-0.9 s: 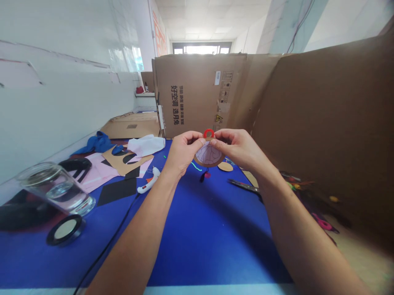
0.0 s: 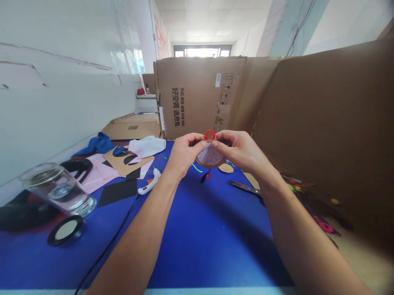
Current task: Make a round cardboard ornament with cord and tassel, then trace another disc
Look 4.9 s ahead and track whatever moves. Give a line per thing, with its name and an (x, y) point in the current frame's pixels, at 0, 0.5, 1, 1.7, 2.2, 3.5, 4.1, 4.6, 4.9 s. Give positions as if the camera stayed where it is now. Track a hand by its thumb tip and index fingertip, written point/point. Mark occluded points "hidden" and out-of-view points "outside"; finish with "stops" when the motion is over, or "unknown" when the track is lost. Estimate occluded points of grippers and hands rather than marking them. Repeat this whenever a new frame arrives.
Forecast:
round cardboard ornament with tassel: (210, 156) (209, 156) (209, 157) (217, 144) (234, 136) (231, 137) (228, 139) stops
red cord loop: (211, 136) (209, 136) (210, 137) (224, 123) (246, 114) (241, 116) (236, 118) (235, 119) (234, 121)
left hand: (210, 143)/(209, 141) (209, 142)/(208, 142) (210, 143)/(209, 143) (203, 134)/(201, 128) (197, 132)/(198, 130) (195, 133)/(197, 132) (194, 133)/(195, 132) (185, 130)/(185, 129) (184, 130)/(184, 129)
right hand: (211, 143)/(209, 145) (212, 141)/(210, 145) (212, 142)/(210, 146) (222, 128)/(222, 133) (245, 122)/(242, 125) (241, 123)/(238, 127) (237, 125)/(234, 129) (236, 125)/(234, 130) (234, 126)/(234, 132)

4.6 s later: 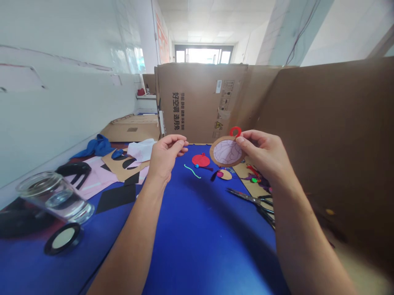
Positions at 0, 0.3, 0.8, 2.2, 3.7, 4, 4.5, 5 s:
round cardboard ornament with tassel: (227, 152) (226, 153) (214, 159) (204, 167) (209, 167) stops
red cord loop: (235, 132) (235, 133) (218, 141) (205, 148) (210, 149) (210, 148) (210, 148) (213, 146)
left hand: (186, 141)/(186, 140) (185, 141)/(185, 140) (193, 144)/(194, 142) (206, 152)/(206, 154) (209, 153)/(209, 155) (209, 153)/(209, 155) (208, 152)/(209, 153) (206, 149)/(205, 145)
right hand: (236, 138)/(234, 142) (234, 139)/(234, 144) (219, 145)/(217, 149) (208, 153)/(205, 157) (211, 148)/(210, 154) (211, 149)/(209, 152) stops

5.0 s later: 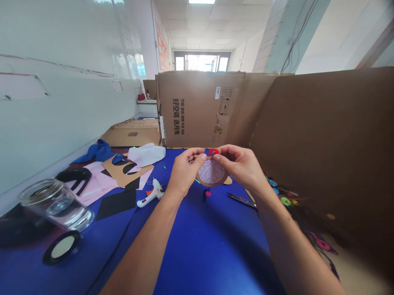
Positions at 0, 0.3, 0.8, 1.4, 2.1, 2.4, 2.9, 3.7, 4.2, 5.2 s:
round cardboard ornament with tassel: (212, 171) (213, 171) (219, 166) (229, 160) (229, 159) (229, 159) (229, 159) (226, 161) (211, 173) (210, 174)
red cord loop: (214, 152) (215, 151) (223, 147) (237, 141) (237, 140) (238, 140) (237, 140) (233, 142) (211, 153) (210, 154)
left hand: (207, 155)/(206, 151) (212, 159)/(212, 156) (214, 162)/(213, 160) (222, 186)/(230, 185) (224, 185)/(222, 181) (220, 183)/(223, 179) (222, 180)/(224, 178) (213, 182)/(218, 168) (213, 163)/(211, 157) (212, 163)/(212, 164)
right hand: (214, 156)/(212, 156) (214, 155)/(214, 155) (222, 150)/(221, 150) (235, 143)/(234, 143) (235, 143)/(235, 142) (236, 142)/(235, 142) (234, 143)/(234, 143) (231, 145)/(230, 146) (211, 158)/(210, 157) (211, 156)/(211, 161)

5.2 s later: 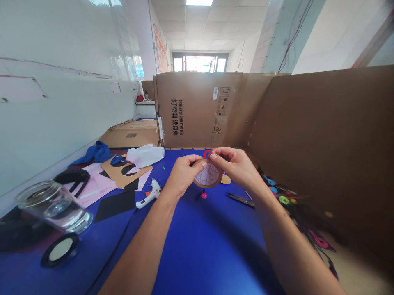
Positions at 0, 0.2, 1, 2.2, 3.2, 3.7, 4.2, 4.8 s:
left hand: (210, 163)/(210, 164) (209, 163)/(209, 163) (205, 158)/(204, 157) (206, 157)/(204, 162) (207, 159)/(206, 162) (210, 162)/(211, 162) (208, 162)/(210, 164) (211, 163)/(214, 160)

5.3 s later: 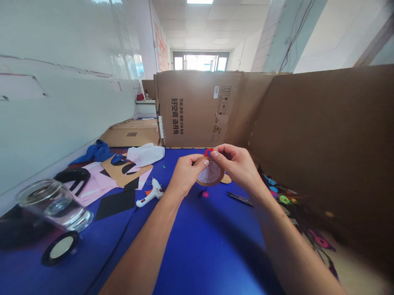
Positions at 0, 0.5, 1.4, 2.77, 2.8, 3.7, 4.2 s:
red cord loop: (209, 152) (209, 152) (208, 150) (208, 152) (208, 152) (209, 151) (220, 143)
left hand: (211, 161)/(213, 160) (209, 161)/(211, 159) (208, 157)/(209, 155) (206, 156)/(205, 159) (206, 156)/(205, 159) (206, 156)/(205, 159) (202, 156)/(201, 158)
right hand: (210, 152)/(210, 157) (210, 152)/(210, 157) (210, 156)/(209, 159) (209, 157)/(210, 160) (209, 157)/(210, 160) (210, 155)/(210, 159) (218, 147)/(218, 150)

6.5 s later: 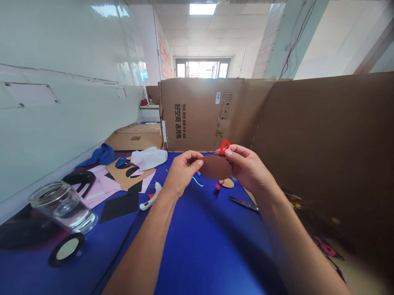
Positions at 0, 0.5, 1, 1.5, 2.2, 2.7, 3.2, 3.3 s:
round cardboard ornament with tassel: (215, 167) (211, 171) (210, 170) (211, 201) (204, 200) (206, 203) stops
red cord loop: (225, 147) (214, 157) (215, 155) (223, 170) (219, 178) (212, 184) (209, 189) (208, 188)
left hand: (204, 162)/(204, 159) (205, 162)/(206, 160) (209, 160)/(207, 160) (212, 190)/(208, 187) (205, 194)/(201, 191) (206, 195)/(203, 194) stops
right hand: (224, 150)/(223, 153) (214, 160)/(214, 163) (214, 158)/(215, 161) (222, 172)/(224, 176) (219, 181)/(219, 184) (211, 187)/(213, 190) (208, 191)/(210, 194) (208, 191)/(210, 194)

